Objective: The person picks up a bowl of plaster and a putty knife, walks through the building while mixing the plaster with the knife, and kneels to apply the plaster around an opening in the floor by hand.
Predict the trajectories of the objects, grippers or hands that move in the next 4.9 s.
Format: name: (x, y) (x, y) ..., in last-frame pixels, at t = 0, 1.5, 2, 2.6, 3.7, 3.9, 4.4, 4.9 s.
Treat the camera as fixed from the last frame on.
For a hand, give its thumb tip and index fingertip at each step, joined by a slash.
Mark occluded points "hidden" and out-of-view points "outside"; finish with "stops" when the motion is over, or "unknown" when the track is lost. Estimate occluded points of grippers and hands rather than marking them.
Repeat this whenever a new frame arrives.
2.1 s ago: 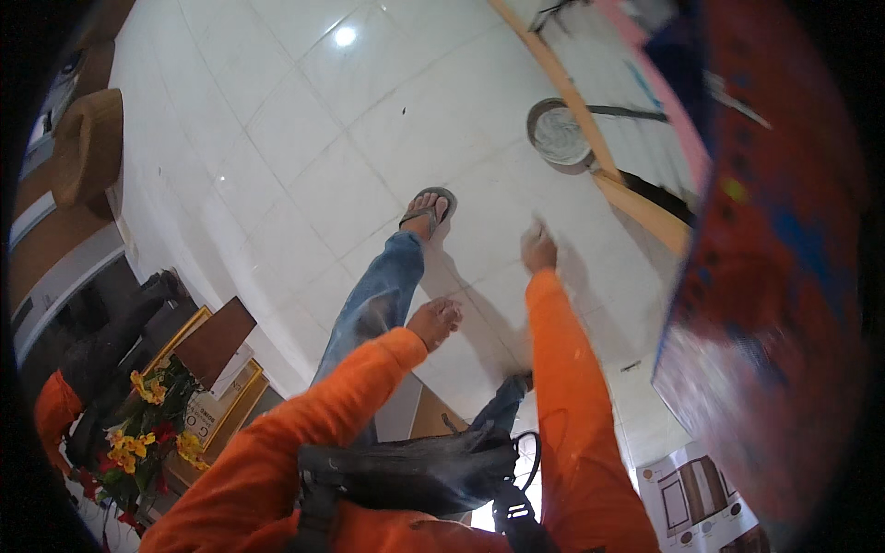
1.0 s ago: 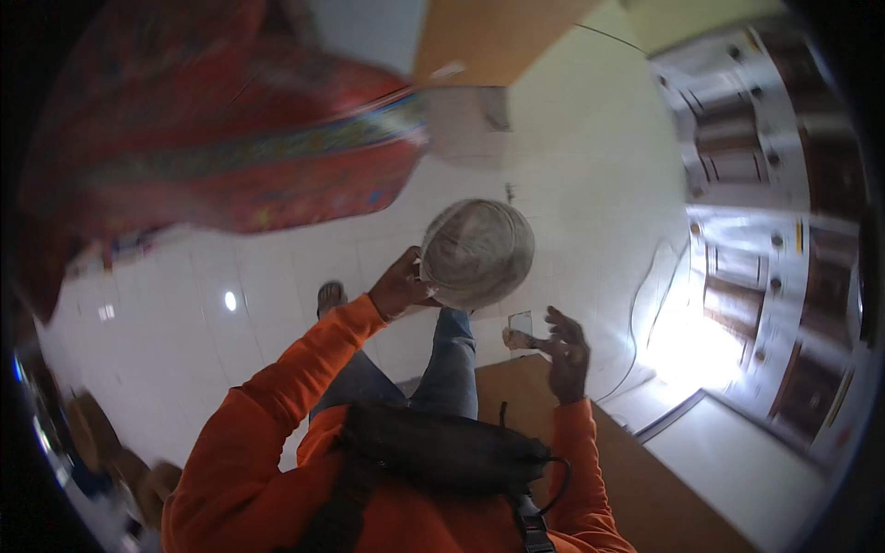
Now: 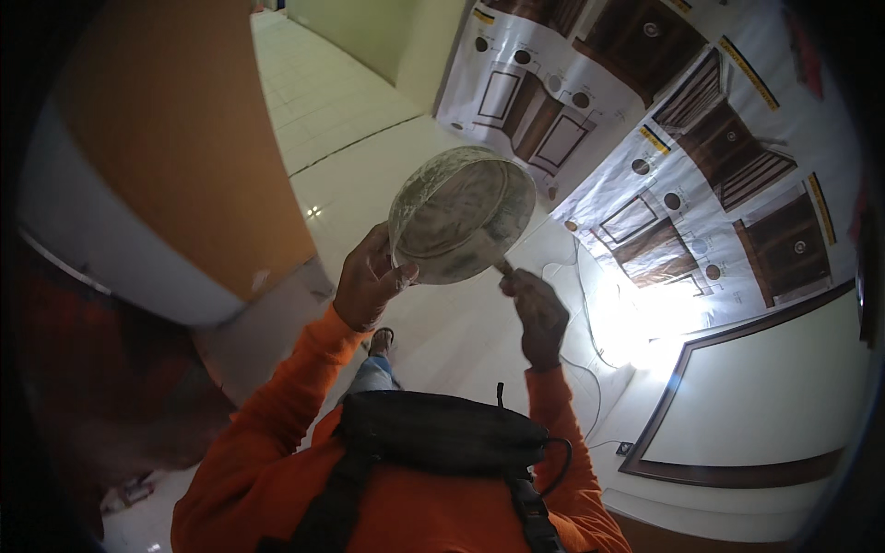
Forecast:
round plaster-coated bowl: (462, 216) (611, 102) (643, 129) (636, 105) (689, 106) (694, 110) (703, 111) (708, 110)
narrow putty knife with yellow handle: (501, 264) (648, 118) (685, 158) (710, 163) (701, 147) (706, 147) (707, 116) (710, 116)
left hand: (415, 266)/(414, 223) (592, 106)/(588, 109) (625, 120)/(627, 123) (620, 99)/(612, 97) (677, 105)/(671, 108) (683, 107)/(679, 112) (693, 108)/(690, 111) (701, 108)/(700, 111)
right hand: (518, 295)/(512, 284) (655, 101)/(656, 99) (700, 152)/(706, 157) (725, 159)/(728, 164) (708, 150)/(704, 150) (712, 150)/(709, 149) (710, 114)/(708, 117) (712, 114)/(712, 117)

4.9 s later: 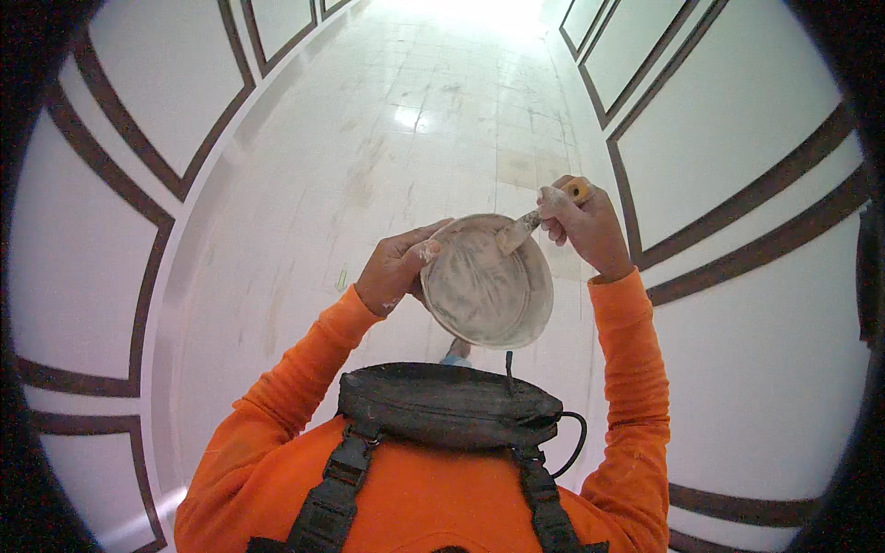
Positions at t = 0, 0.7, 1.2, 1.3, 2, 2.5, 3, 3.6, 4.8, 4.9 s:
round plaster-coated bowl: (487, 281) (501, 70) (454, 22) (446, 24) (448, 22) outside outside outside outside outside
narrow putty knife with yellow handle: (534, 220) (502, 30) (478, 1) (483, 5) outside outside outside outside outside outside
left hand: (435, 241)/(449, 226) (471, 46)/(476, 56) (426, 5)/(434, 19) (421, 5)/(431, 19) outside/(446, 9) outside outside outside outside outside
right hand: (547, 191)/(548, 209) (499, 19)/(504, 29) outside/(484, 2) outside/(489, 6) outside outside outside outside outside outside

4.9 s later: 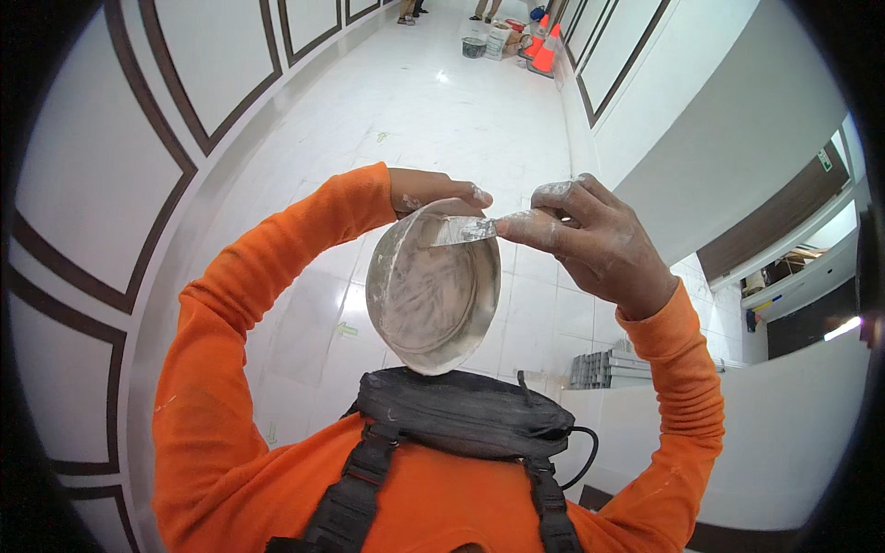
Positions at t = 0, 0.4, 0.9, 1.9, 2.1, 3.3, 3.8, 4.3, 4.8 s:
round plaster-coated bowl: (433, 286) (517, 126) (524, 60) (514, 13) (513, 16) (510, 17) (511, 17) (514, 35) (515, 54)
narrow putty knife with yellow handle: (484, 228) (553, 115) (543, 60) (534, 41) (531, 38) (530, 37) (535, 30) (530, 47) (532, 73)
left hand: (484, 214)/(492, 214) (539, 91)/(533, 113) (535, 46)/(529, 65) (510, 12)/(506, 22) (506, 14)/(503, 23) (487, 43)/(486, 50) (496, 40)/(493, 43) (500, 53)/(494, 55) (499, 72)/(497, 74)
right hand: (540, 231)/(513, 225) (580, 121)/(568, 110) (568, 63)/(556, 55) (544, 42)/(539, 40) (541, 41)/(536, 38) (536, 37)/(533, 40) (538, 28)/(536, 33) (533, 46)/(532, 48) (529, 73)/(530, 75)

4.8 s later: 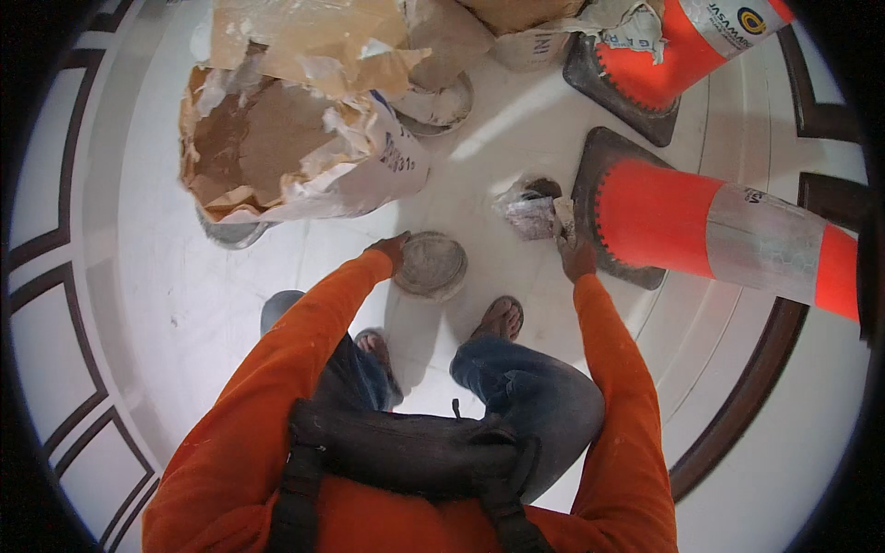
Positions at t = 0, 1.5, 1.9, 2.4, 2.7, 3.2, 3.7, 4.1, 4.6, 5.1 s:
narrow putty knife with yellow handle: (566, 224) (581, 257) (538, 257) (527, 226) (508, 229) (503, 228) (500, 221) (496, 218) (509, 227) (508, 227)
wide plaster-stained scraper: (530, 217) (548, 240) (575, 247) stops
crumpled plastic bag with black contents: (534, 194) (534, 194) (528, 210) (553, 233) (532, 220) (527, 211) (525, 208) (525, 203) (543, 209) (531, 206)
left hand: (384, 252)/(387, 238) (471, 180)/(466, 164) (488, 180)/(487, 160) (501, 209)/(500, 196) (500, 209)/(499, 215) (506, 206)/(499, 213) (502, 200)/(493, 196) (501, 211)/(502, 202) (511, 201)/(515, 201) (512, 200)/(513, 197)
right hand: (543, 232)/(552, 225) (566, 259)/(566, 251) (540, 254)/(545, 249) (517, 233)/(521, 226) (507, 236)/(501, 232) (499, 240)/(506, 230) (499, 231)/(501, 227) (498, 232)/(500, 227) (505, 238)/(509, 233) (505, 241)/(505, 237)

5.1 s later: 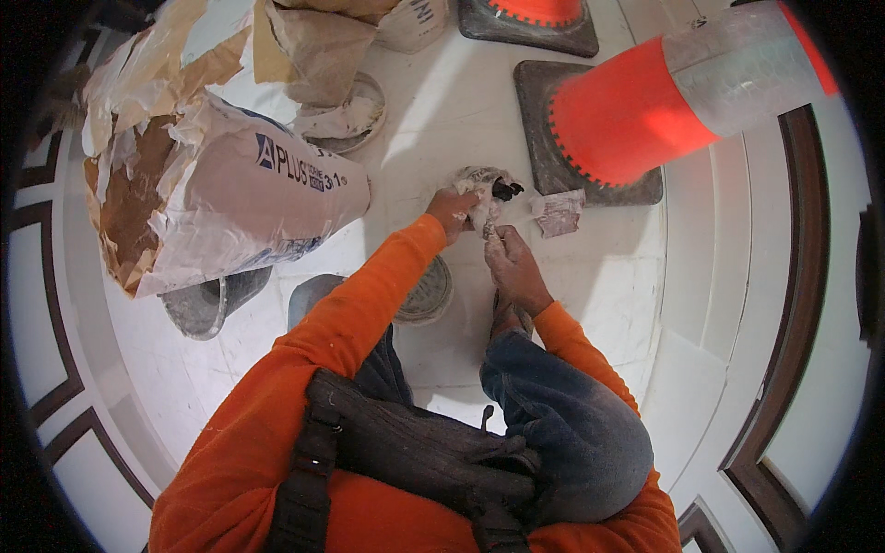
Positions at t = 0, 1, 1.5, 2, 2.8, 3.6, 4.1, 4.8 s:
narrow putty knife with yellow handle: (489, 227) (486, 214) (498, 195) (489, 201) (459, 212) (456, 213) (445, 218) (439, 220)
wide plaster-stained scraper: (559, 213) (559, 213) (559, 213) (559, 213) (560, 207) (444, 233) (451, 216) (458, 213)
crumpled plastic bag with black contents: (492, 191) (464, 186) (462, 175) (451, 182) (461, 182) stops
left hand: (483, 197)/(485, 195) (443, 170)/(446, 175) (429, 168)/(432, 166) (435, 179)/(425, 158) (458, 213)/(467, 214) (468, 241)/(473, 230) (451, 244)/(450, 214) (444, 244)/(447, 212)
right hand: (491, 242)/(490, 238) (483, 231)/(485, 225) (501, 209)/(506, 198) (511, 219)/(503, 220) (560, 220)/(574, 215) (474, 254)/(458, 220) (460, 241)/(455, 212) (462, 223)/(464, 216)

